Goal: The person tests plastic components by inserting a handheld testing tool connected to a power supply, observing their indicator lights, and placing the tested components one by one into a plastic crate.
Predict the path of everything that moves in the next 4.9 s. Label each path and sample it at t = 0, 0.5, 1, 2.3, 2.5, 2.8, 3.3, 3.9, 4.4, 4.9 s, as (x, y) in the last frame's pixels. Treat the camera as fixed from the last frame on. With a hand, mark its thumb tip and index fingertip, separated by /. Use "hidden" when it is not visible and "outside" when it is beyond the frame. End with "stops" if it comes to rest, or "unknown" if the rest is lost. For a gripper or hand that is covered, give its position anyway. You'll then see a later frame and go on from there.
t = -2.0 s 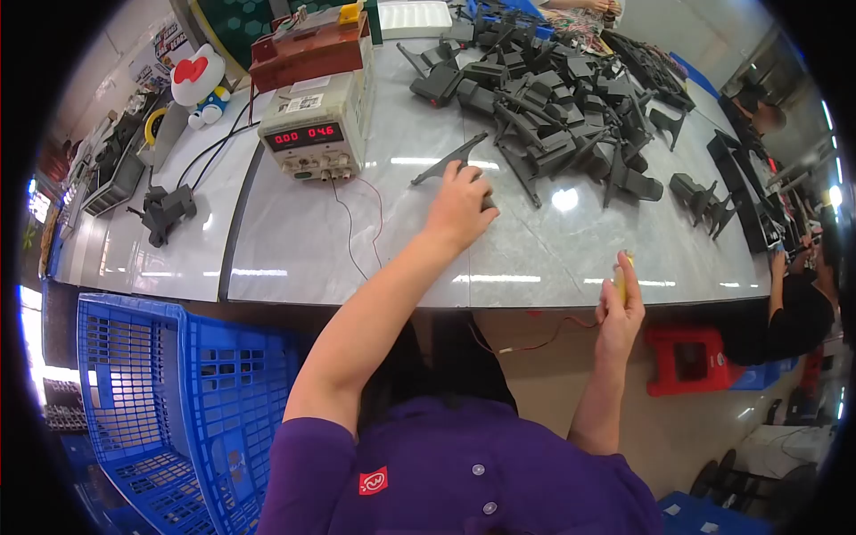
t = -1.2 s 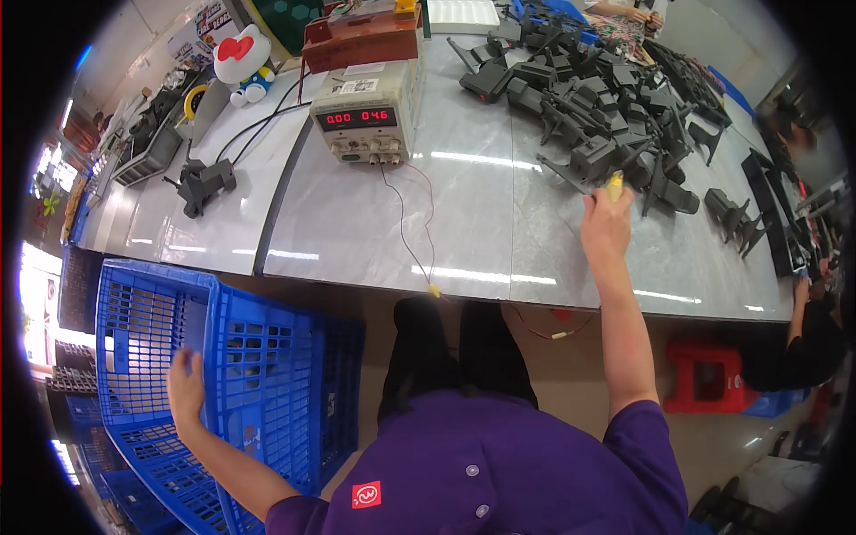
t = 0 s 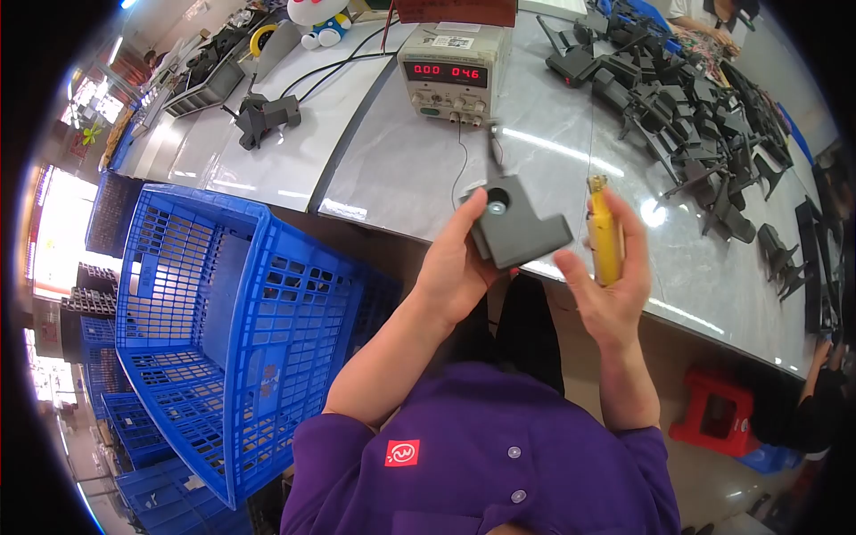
yellow handheld testing tool: (605, 238) (608, 237) (545, 295) (540, 271) (541, 268) (540, 269) (562, 256) (570, 295) (560, 304) (550, 286)
dark gray plastic component: (514, 223) (468, 219) (488, 225) (491, 206) (492, 206) (489, 210) (526, 196) (538, 262) (532, 270) (521, 204)
left hand: (474, 192)/(509, 197) (392, 190)/(489, 192) (466, 185)/(505, 193) (477, 184)/(497, 188) (477, 185)/(496, 189) (476, 187)/(503, 190) (511, 202)/(524, 198) (534, 214)/(552, 187) (534, 226)/(549, 206) (545, 259)/(472, 191)
right hand: (561, 250)/(604, 196) (597, 238)/(604, 205) (532, 303)/(534, 268) (520, 275)/(534, 219) (524, 271)/(536, 214) (525, 274)/(536, 214) (561, 266)/(568, 208) (571, 304)/(555, 242) (560, 310)/(542, 252) (532, 285)/(575, 230)

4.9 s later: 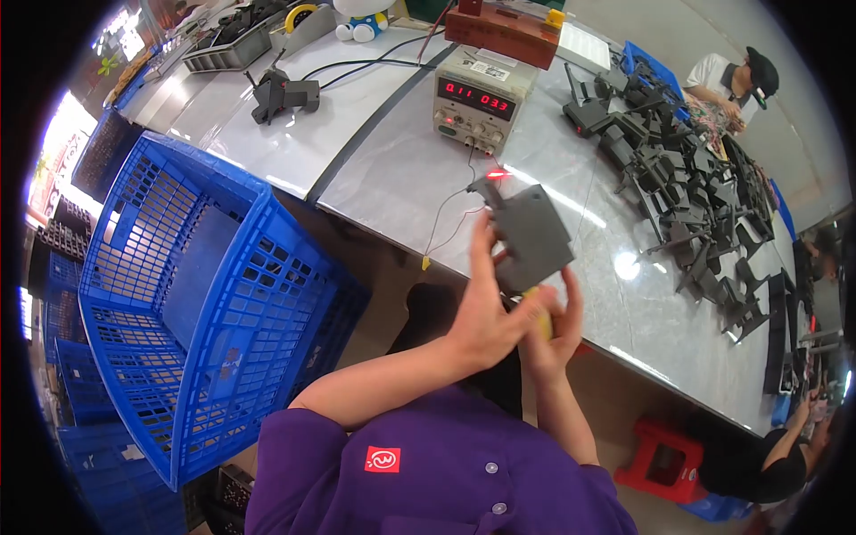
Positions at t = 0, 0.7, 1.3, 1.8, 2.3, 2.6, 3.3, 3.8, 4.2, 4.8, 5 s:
yellow handheld testing tool: (539, 316) (697, 252) (685, 200) (615, 243) (527, 296) (524, 300) (515, 289) (523, 295) (569, 318) (552, 337) (538, 347)
dark gray plastic component: (530, 237) (195, 286) hidden hidden hidden hidden hidden hidden hidden hidden hidden
dark gray plastic component: hidden (683, 231) (625, 190) (491, 247) (491, 236) (491, 227) (478, 223) (490, 220) (546, 256) (533, 302) (530, 294)
left hand: (545, 290)/(489, 215) (201, 263)/(191, 264) (396, 224)/(404, 204) (464, 213)/(502, 222) (473, 203)/(498, 219) (484, 206)/(501, 218) (462, 199)/(488, 205) (482, 199)/(497, 206) (511, 214)/(515, 178) (547, 256)/(568, 244) (545, 243)/(562, 219)
right hand: (524, 313)/(570, 268) (667, 246)/(681, 238) (669, 206)/(666, 208) (599, 246)/(616, 215) (512, 301)/(516, 276) (508, 299)/(520, 272) (500, 294)/(523, 237) (506, 298)/(533, 237) (569, 326)/(570, 269) (546, 343)/(546, 285) (546, 340)/(541, 286)

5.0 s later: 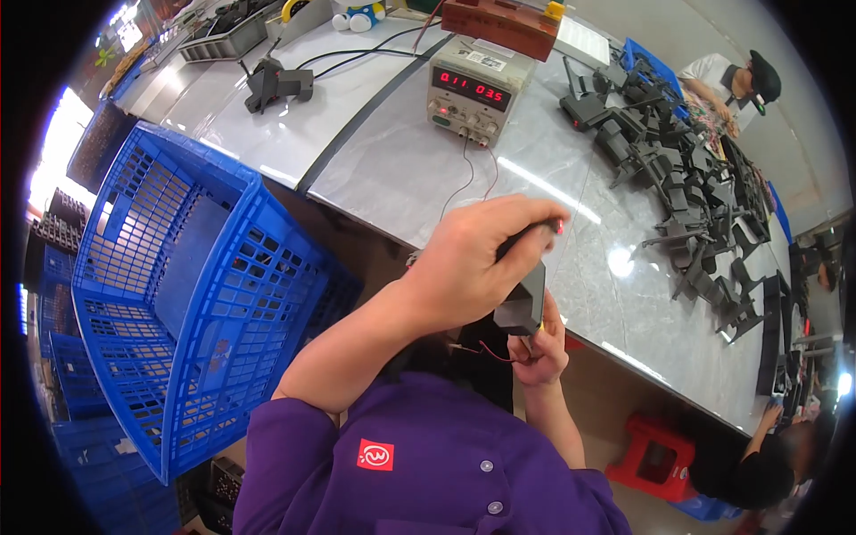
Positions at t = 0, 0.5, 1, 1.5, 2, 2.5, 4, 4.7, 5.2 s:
yellow handheld testing tool: (530, 342) (544, 308) (488, 346) (563, 306) (697, 287) (703, 247) (520, 302) (510, 290) (525, 298)
dark gray plastic component: (522, 288) (536, 235) (474, 231) (473, 237) (181, 192) hidden hidden hidden hidden
dark gray plastic component: hidden hidden hidden hidden (702, 244) (689, 239) (485, 237) (476, 215) (486, 220)
left hand: (538, 235)/(556, 211) (546, 302)/(503, 221) (463, 252)/(449, 192) (460, 253)/(451, 201) (183, 193)/(164, 193) (190, 243)/(181, 240) (482, 218)/(497, 228) (477, 200)/(498, 212) (480, 199)/(504, 212)
right hand: (537, 336)/(534, 280) (538, 310)/(557, 274) (488, 366)/(477, 346) (550, 320)/(553, 296) (687, 298)/(689, 284) (685, 227)/(693, 237) (506, 312)/(510, 279) (496, 291)/(512, 263) (512, 300)/(520, 274)

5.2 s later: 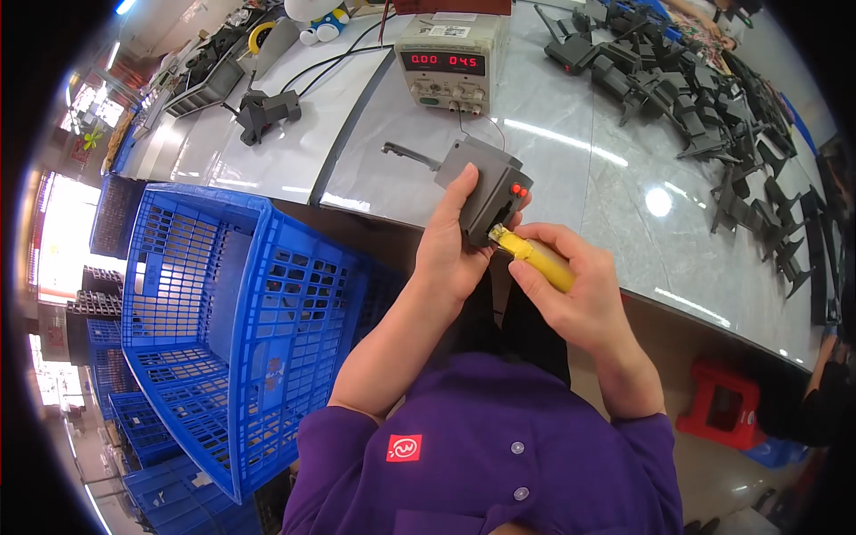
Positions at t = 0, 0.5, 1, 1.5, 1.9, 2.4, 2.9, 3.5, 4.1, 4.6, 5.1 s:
yellow handheld testing tool: (535, 258) (533, 250) (527, 246) (533, 253) (586, 261) (583, 272) (529, 271) (750, 237) (668, 201) (550, 276) (539, 259)
dark gray plastic component: (483, 187) (492, 185) (480, 182) (492, 188) (554, 185) (520, 222) (491, 184) (222, 293) hidden hidden hidden
dark gray plastic component: (736, 213) (736, 213) (736, 213) (736, 213) (736, 213) (736, 213) (736, 213) (738, 212) (589, 225) (487, 216) (494, 210)
left hand: (467, 168)/(500, 174) (487, 172)/(508, 184) (471, 166)/(496, 170) (484, 175)/(507, 178) (543, 247)/(533, 199) (472, 157)/(462, 130) (483, 212)/(466, 177) (218, 280)/(207, 296) (431, 205)/(455, 190) (454, 184)/(491, 187) (476, 185)/(498, 191)
right hand: (521, 264)/(525, 234) (518, 253)/(524, 222) (512, 253)/(534, 192) (515, 256)/(532, 195) (599, 247)/(578, 223) (572, 281)/(560, 239) (518, 268)/(521, 243) (722, 221)/(736, 226) (669, 225)/(658, 229) (539, 284)/(544, 243) (524, 273)/(523, 239)

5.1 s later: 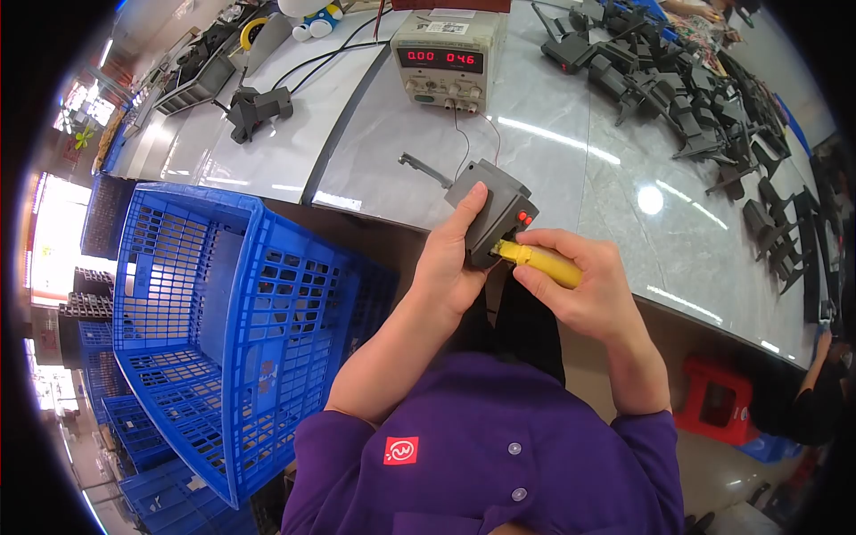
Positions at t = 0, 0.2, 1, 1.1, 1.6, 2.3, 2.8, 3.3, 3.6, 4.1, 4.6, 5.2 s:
yellow handheld testing tool: (540, 262) (528, 264) (527, 263) (527, 262) (528, 267) (661, 128) (646, 131) (659, 231) (616, 255) (580, 250) (571, 240) (573, 246)
dark gray plastic component: (491, 210) (485, 201) (473, 193) (470, 193) (481, 186) (212, 302) hidden hidden hidden hidden hidden hidden
dark gray plastic component: hidden hidden hidden hidden hidden (648, 102) (622, 101) (593, 163) (549, 162) (537, 175) (549, 160) (543, 162)
left hand: (476, 186)/(497, 192) (473, 182)/(494, 188) (474, 179)/(486, 180) (476, 180)/(486, 179) (505, 208)/(430, 176) (213, 296)/(197, 292) (302, 210)/(291, 189) (582, 190)/(573, 156) (523, 143)/(550, 155) (516, 162)/(539, 174) (535, 158)/(550, 169) (532, 157)/(549, 166)
right hand: (525, 276)/(524, 242) (513, 271)/(519, 236) (514, 267)/(523, 205) (512, 266)/(522, 203) (506, 274)/(522, 246) (621, 125)/(643, 128) (636, 147)/(634, 126) (650, 234)/(677, 206) (607, 264)/(626, 222) (567, 258)/(583, 226) (556, 242)/(578, 212) (556, 249)/(579, 189)

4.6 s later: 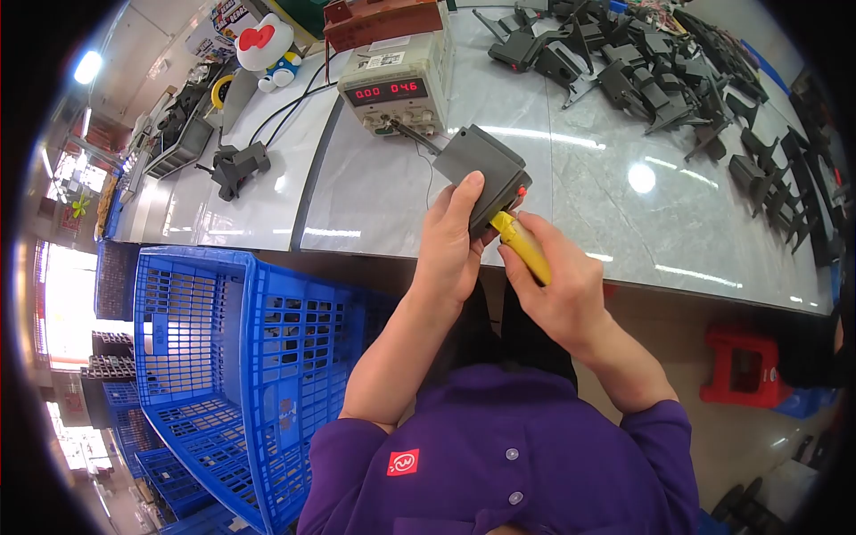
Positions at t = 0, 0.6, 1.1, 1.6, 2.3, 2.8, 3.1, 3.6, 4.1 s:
yellow handheld testing tool: (522, 246) (525, 252) (530, 245) (529, 257) (526, 274) (517, 288) (511, 291) (532, 266) (434, 340)
dark gray plastic component: (481, 174) (471, 179) (472, 174) (501, 181) (469, 194) (471, 215) (463, 225) (468, 196) (358, 220)
left hand: (472, 174)/(495, 179) (464, 176)/(490, 177) (479, 178)/(476, 174) (543, 243)/(456, 175) (399, 202)/(387, 179) (428, 188)/(396, 186) (428, 188)/(397, 189) (476, 228)/(441, 179) (339, 260)/(394, 200)
right hand: (508, 252)/(522, 217) (508, 258)/(521, 193) (517, 258)/(533, 188) (546, 242)/(545, 189) (552, 257)/(511, 259) (546, 274)/(504, 268) (537, 279)/(499, 274) (524, 277)/(524, 201) (457, 369)/(418, 321)

